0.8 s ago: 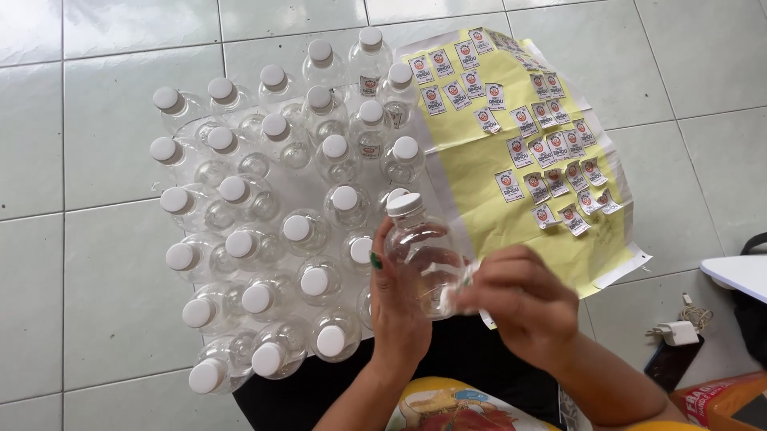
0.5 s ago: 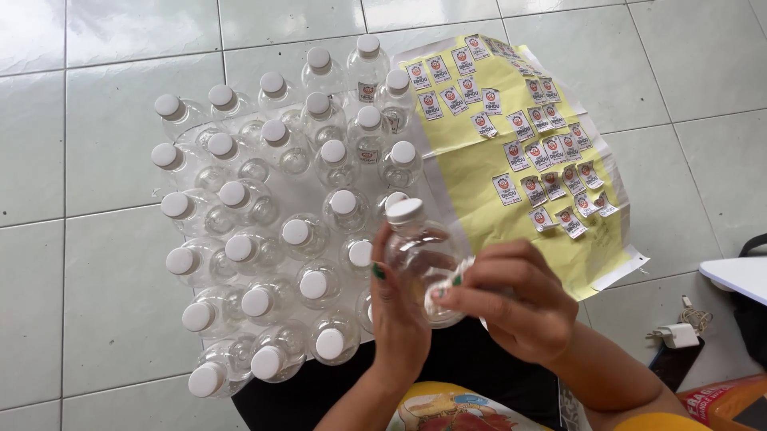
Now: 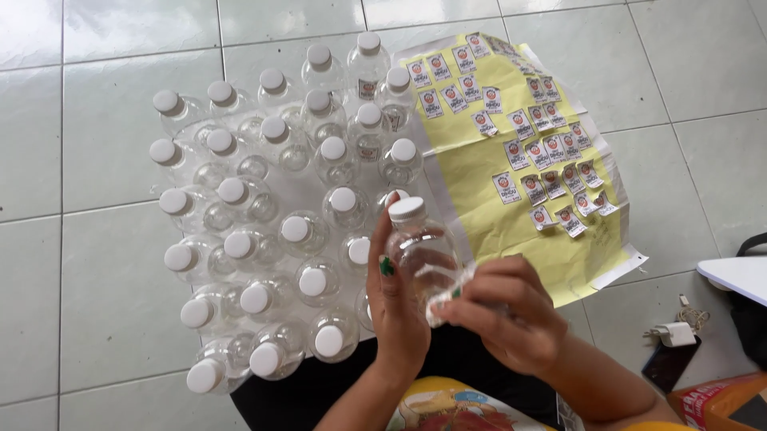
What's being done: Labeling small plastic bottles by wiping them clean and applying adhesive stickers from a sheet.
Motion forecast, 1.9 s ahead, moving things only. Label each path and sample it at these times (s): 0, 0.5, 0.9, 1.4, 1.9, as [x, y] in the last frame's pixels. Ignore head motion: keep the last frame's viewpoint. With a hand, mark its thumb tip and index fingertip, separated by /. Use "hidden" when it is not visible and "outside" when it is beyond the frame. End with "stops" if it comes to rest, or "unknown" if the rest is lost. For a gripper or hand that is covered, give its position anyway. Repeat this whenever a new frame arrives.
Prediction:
clear plastic bottle with white cap: [423, 259] [421, 262] [420, 257] [414, 218] [412, 206]
small white wipe: [441, 306] [435, 311] [435, 308] [425, 259] [427, 244]
left hand: [395, 261]/[394, 204] [395, 266]/[390, 208] [388, 260]/[393, 205] [385, 214]/[384, 172] [383, 198]/[380, 160]
right hand: [448, 308]/[440, 302] [441, 313]/[435, 305] [447, 309]/[436, 306] [443, 243]/[426, 250] [443, 223]/[427, 226]

